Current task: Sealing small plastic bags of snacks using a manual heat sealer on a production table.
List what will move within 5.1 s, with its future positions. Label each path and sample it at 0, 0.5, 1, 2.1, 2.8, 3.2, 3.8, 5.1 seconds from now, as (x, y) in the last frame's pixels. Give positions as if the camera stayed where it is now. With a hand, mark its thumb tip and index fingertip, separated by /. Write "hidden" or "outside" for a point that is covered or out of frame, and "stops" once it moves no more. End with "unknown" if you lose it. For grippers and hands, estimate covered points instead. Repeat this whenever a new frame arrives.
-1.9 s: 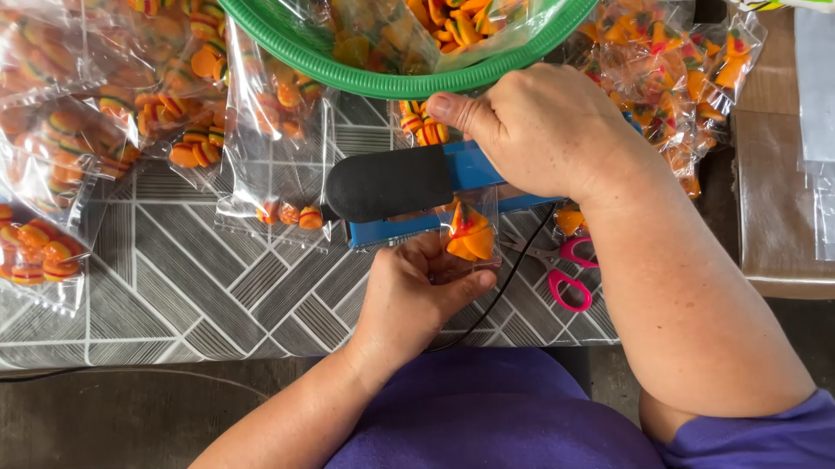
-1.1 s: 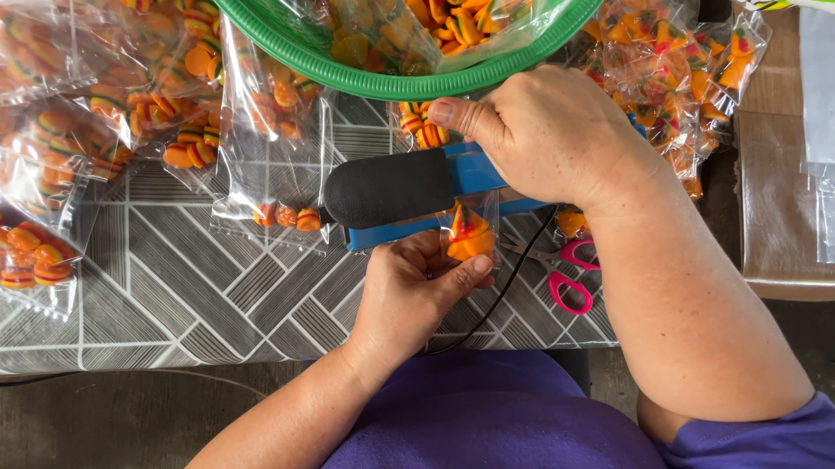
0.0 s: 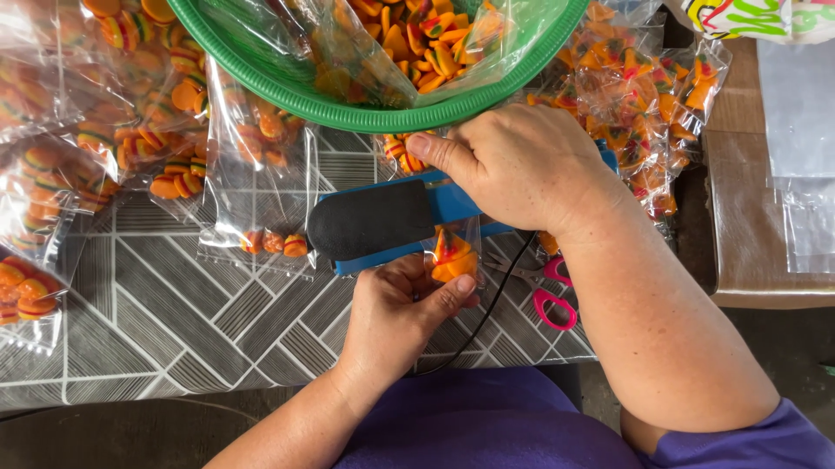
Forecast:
blue heat sealer with black handle: (446, 208) (458, 202) (464, 197) stops
left hand: (471, 283)/(469, 271) (474, 280)/(471, 281) (476, 291)/(472, 272) (472, 294)/(470, 278) (469, 290)/(461, 296) (465, 286)/(470, 281) (460, 282)/(463, 261) (465, 266)/(468, 274)
right hand: (415, 142)/(439, 141) (446, 114)/(466, 163) (512, 273)/(499, 233) (506, 264)/(476, 194) (470, 270)/(446, 201) (503, 246)/(484, 227) (485, 208)/(502, 259) (456, 220)/(438, 213)

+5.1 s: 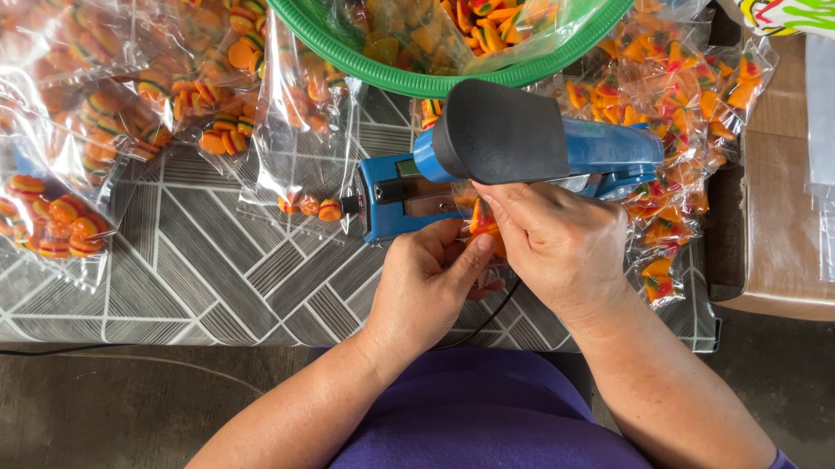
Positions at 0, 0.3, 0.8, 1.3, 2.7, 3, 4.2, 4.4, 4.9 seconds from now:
blue heat sealer with black handle: (506, 162) (506, 162) (506, 162) (506, 162) (506, 162) (506, 162) (505, 166) (500, 169) (485, 176)
small bag of orange triangle gummies: (483, 225) (482, 225) (482, 223) (481, 224) (495, 269) (494, 274) (489, 236) (488, 232) (491, 229)
left hand: (499, 233)/(499, 245) (503, 232)/(502, 251) (502, 234)/(502, 250) (504, 234)/(501, 245) (504, 301)/(498, 250) (481, 250)/(484, 252) (500, 243)/(498, 226) (504, 239)/(500, 227) (506, 236)/(498, 227)
right hand: (494, 187)/(477, 178) (493, 187)/(476, 179) (497, 190)/(476, 180) (498, 196)/(477, 190) (519, 241)/(513, 241) (515, 246)/(512, 243) (584, 79)/(528, 125) (521, 84)/(497, 137) (491, 93)/(490, 141)

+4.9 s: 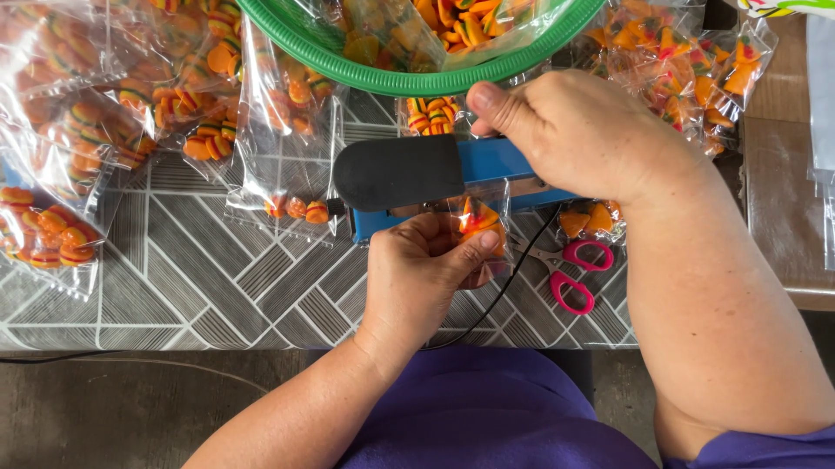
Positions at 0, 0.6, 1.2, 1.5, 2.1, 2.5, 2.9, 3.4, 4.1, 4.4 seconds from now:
blue heat sealer with black handle: (472, 173) (469, 177) (465, 182) (466, 183) (476, 173) (497, 159) stops
left hand: (494, 234)/(488, 224) (494, 244)/(491, 242) (494, 245)/(492, 245) (497, 248)/(494, 243) (505, 248)/(487, 246) (499, 253)/(495, 243) (496, 251)/(496, 238) (489, 253)/(491, 254) (491, 252)/(478, 208) (489, 259)/(470, 196)
right hand: (472, 90)/(477, 137) (465, 106)/(483, 147) (469, 107)/(481, 133) (471, 108)/(495, 146) (510, 85)/(505, 142) (581, 237)/(564, 205) (525, 232)/(507, 171) (499, 239)/(460, 189) (531, 236)/(522, 215) (533, 230)/(507, 208)

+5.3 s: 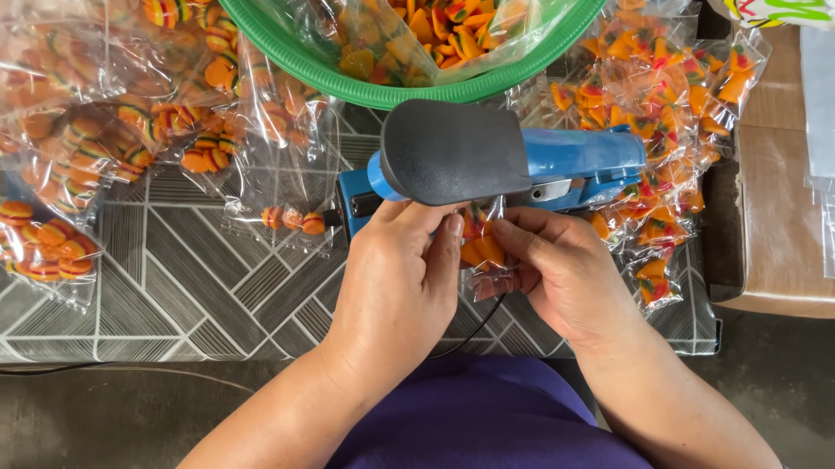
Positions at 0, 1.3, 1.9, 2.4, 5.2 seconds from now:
small bag of orange triangle gummies: (483, 244) (479, 240) (632, 202) (759, 171) hidden
large colorful printed plastic bag: (778, 13) (778, 13) (778, 13) (778, 13) outside
left hand: (449, 220)/(478, 205) (476, 261)/(477, 219) (538, 318)/(540, 318) (538, 350)/(539, 342) unknown
right hand: (498, 223)/(474, 234) (518, 232)/(493, 219) (533, 337)/(547, 323) outside outside

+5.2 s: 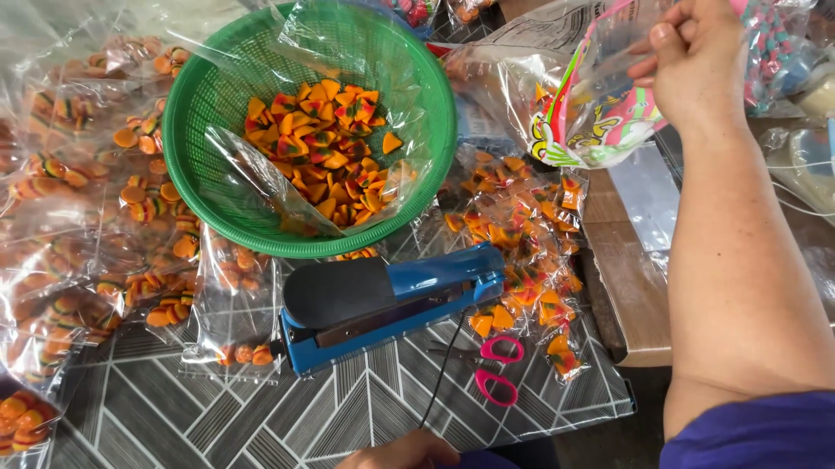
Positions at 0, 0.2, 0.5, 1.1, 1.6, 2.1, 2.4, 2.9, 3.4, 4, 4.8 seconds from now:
small bag with yellow and orange gummies: hidden hidden hidden (569, 213) (438, 458) (457, 443) (446, 443) (425, 432) outside (389, 379) (398, 345)
small bag of eyeball gummies: hidden hidden hidden (629, 156) (475, 391) (480, 369) (464, 344) (654, 261) (661, 258) stops
large colorful printed plastic bag: (574, 91) (577, 88) (572, 87) (574, 163) stops
right hand: (670, 26)/(665, 26) (686, 15)/(668, 33) (681, 21)/(681, 22) outside/(744, 127) (583, 281)/(508, 256) (504, 323)/(478, 328) (483, 346)/(484, 322) (662, 243)/(691, 227) (410, 373)/(415, 374) (390, 364)/(368, 310) (386, 249)/(426, 267)

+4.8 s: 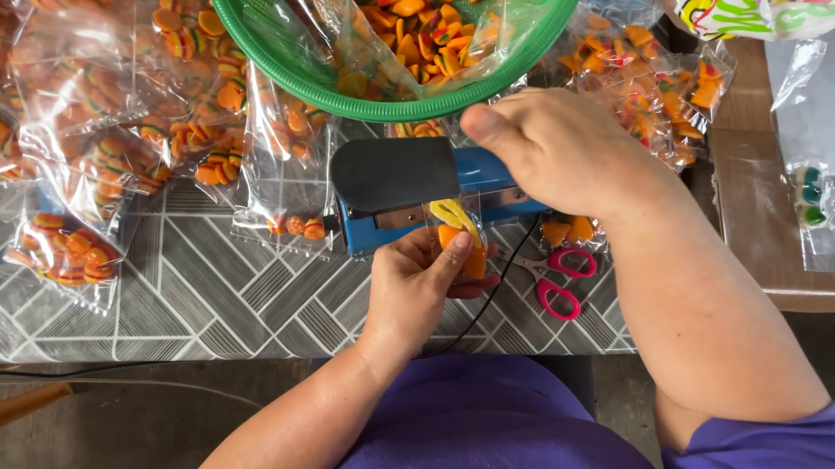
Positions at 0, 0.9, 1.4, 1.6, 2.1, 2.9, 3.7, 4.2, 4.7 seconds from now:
blue heat sealer with black handle: (459, 182) (444, 193) (445, 191) (444, 192) (446, 191) (448, 192) (471, 166) stops
left hand: (466, 234)/(480, 242) (476, 238)/(486, 248) (490, 254)/(486, 251) (482, 244)/(487, 251) (472, 234)/(486, 249) (472, 232)/(487, 248) (479, 232)/(483, 241) (481, 239)/(482, 241) (483, 250)/(481, 240)
right hand: (471, 112)/(508, 149) (418, 122)/(487, 178) (418, 127)/(473, 156) (418, 128)/(474, 160) (423, 127)/(467, 160) (425, 123)/(476, 166) (541, 112)/(535, 120) (564, 245)/(549, 234) (536, 253)/(530, 242)

